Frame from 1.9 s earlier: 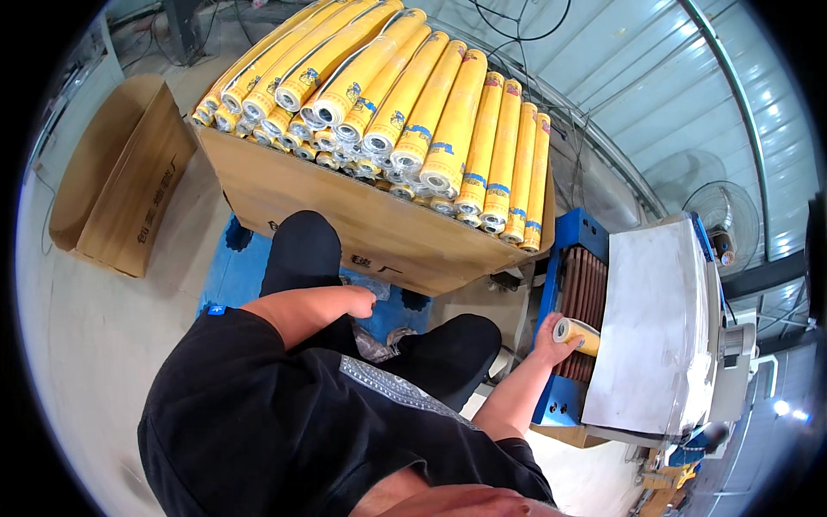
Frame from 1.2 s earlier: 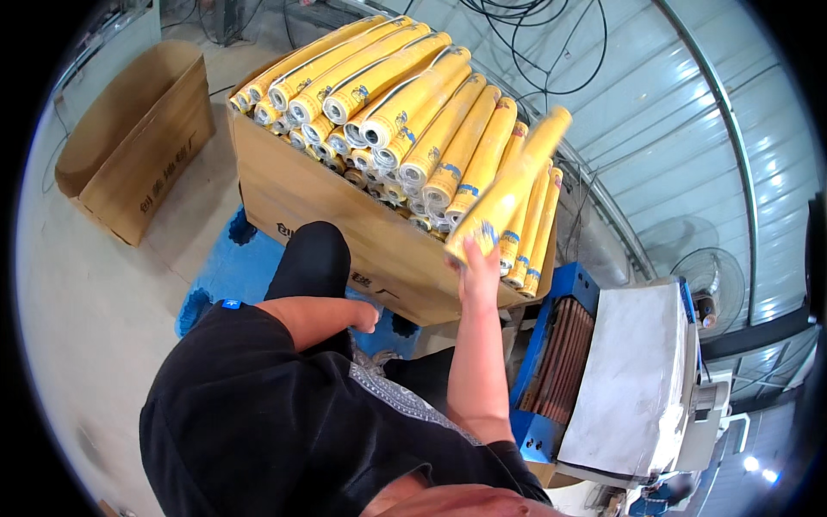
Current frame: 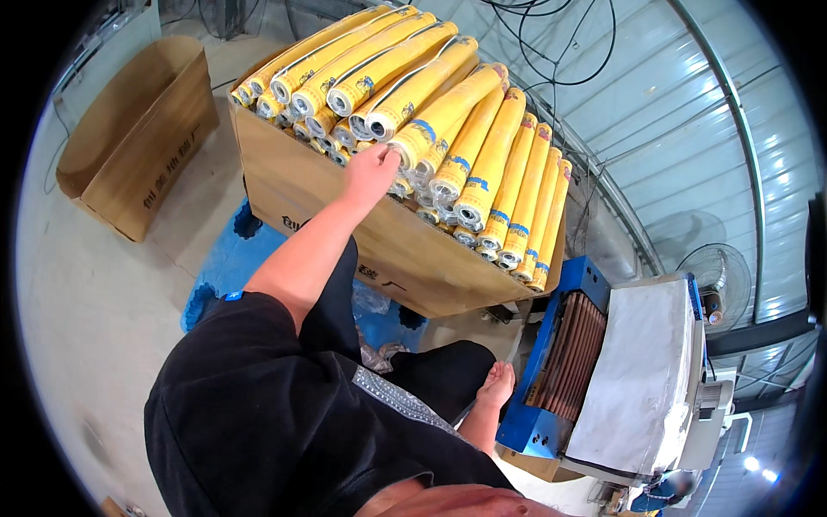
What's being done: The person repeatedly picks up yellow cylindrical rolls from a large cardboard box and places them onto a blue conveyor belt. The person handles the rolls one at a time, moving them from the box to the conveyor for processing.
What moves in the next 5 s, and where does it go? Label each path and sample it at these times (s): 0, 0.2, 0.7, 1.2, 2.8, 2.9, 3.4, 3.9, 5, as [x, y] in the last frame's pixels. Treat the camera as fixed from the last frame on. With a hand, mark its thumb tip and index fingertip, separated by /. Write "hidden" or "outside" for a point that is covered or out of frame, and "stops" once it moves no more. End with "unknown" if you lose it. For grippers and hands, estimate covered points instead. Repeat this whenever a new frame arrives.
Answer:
yellow wrapped roll: [448, 112] [452, 106] [449, 100] [454, 96] stops
left hand: [402, 154]/[400, 161] [433, 161]/[430, 138] [431, 131]/[424, 118] [434, 146]/[435, 129] [427, 142]/[423, 120] [425, 143]/[422, 120] [422, 143]/[420, 120] [414, 134]/[414, 111] [413, 134]/[413, 111]
right hand: [509, 367]/[509, 362] [512, 369]/[508, 364] [511, 377]/[508, 370] [523, 400]/[512, 382] [519, 397]/[511, 380] [519, 397]/[510, 380] [514, 398]/[506, 380] stops

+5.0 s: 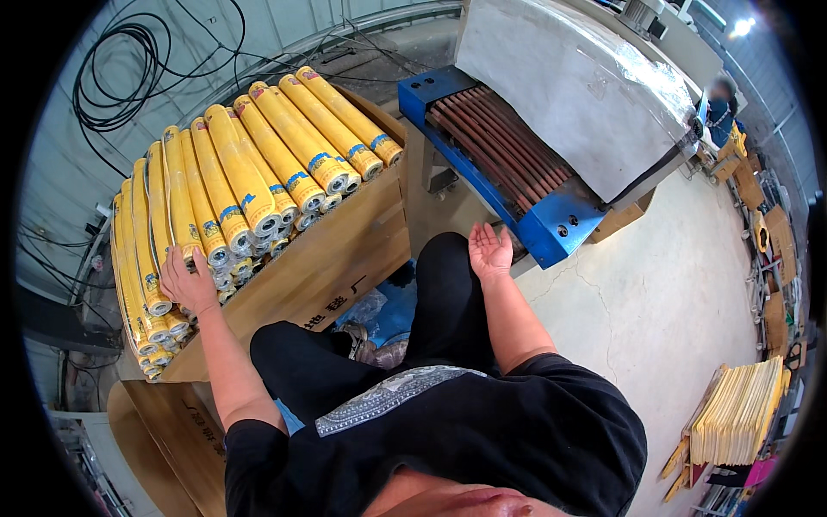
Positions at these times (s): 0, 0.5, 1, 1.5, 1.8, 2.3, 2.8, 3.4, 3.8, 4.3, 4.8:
yellow wrapped roll: hidden hidden hidden [516, 144] [516, 144] [496, 152] [236, 137] [192, 186] stops
yellow wrapped roll: hidden hidden hidden hidden hidden hidden hidden [507, 167] [507, 167] [498, 158] [293, 131]

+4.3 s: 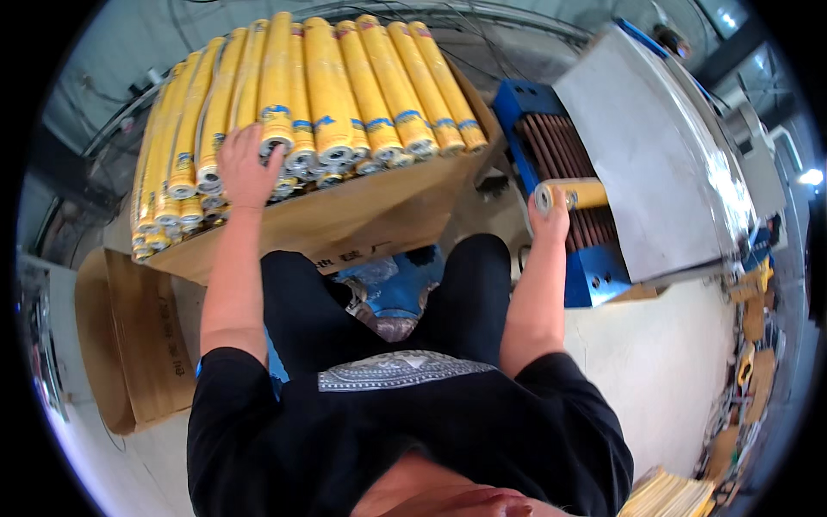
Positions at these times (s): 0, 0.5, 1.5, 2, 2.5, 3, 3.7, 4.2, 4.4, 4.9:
yellow wrapped roll: [578, 194] [408, 76] [337, 77] stops
right hand: [559, 190]/[553, 186] [391, 161]/[411, 142] [536, 228]/[518, 219] [534, 226]/[514, 216] [535, 225]/[514, 216] [534, 225]/[514, 216] [537, 226]/[516, 217] [539, 228]/[517, 217] [540, 229]/[519, 217] [557, 231]/[528, 216]

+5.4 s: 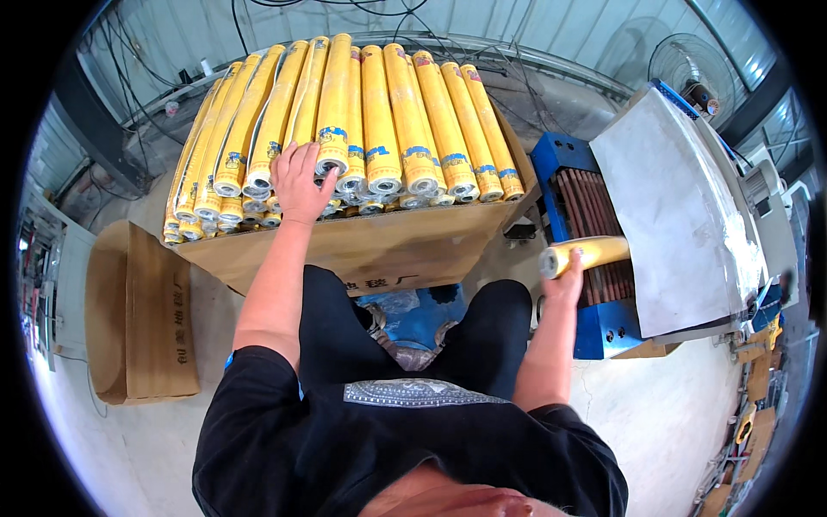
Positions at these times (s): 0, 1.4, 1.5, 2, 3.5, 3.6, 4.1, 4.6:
yellow wrapped roll: [589, 253] [359, 98] stops
right hand: [574, 250]/[567, 246] [373, 189]/[380, 136] [371, 189]/[384, 137] [368, 185]/[385, 136] [562, 277]/[548, 268] stops

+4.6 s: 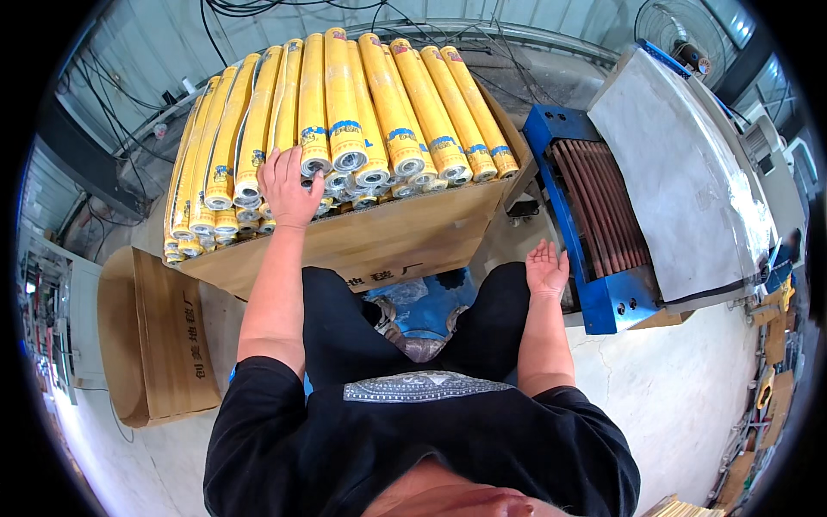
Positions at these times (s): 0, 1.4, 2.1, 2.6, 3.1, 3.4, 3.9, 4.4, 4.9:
yellow wrapped roll: hidden hidden hidden [613, 221] [613, 221] [613, 221] [556, 220] [452, 253] [468, 274]

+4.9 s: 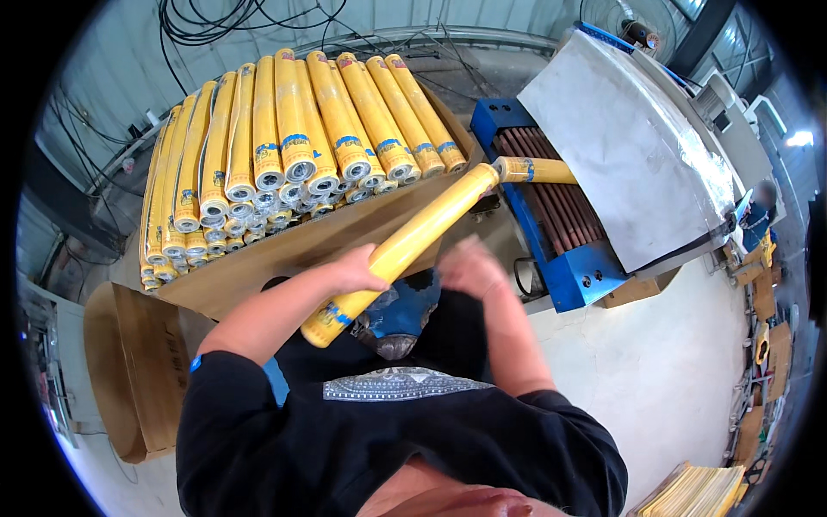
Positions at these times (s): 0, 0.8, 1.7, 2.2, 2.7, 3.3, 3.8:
yellow wrapped roll: [403, 249] [313, 341] [142, 165] [164, 165] [190, 140] hidden hidden
yellow wrapped roll: [538, 171] [352, 119] [278, 101] [280, 101] [311, 89] hidden hidden
left hand: [388, 289]/[382, 256] [310, 412]/[299, 393] [159, 171]/[143, 155] [181, 190]/[173, 158] [197, 184]/[181, 166] [342, 119]/[325, 102] [344, 120]/[323, 102]
right hand: [462, 254]/[452, 253] [374, 193]/[392, 168] [330, 139]/[346, 109] [335, 140]/[349, 111] [343, 142]/[360, 121] [443, 345]/[472, 310] [449, 350]/[467, 320]

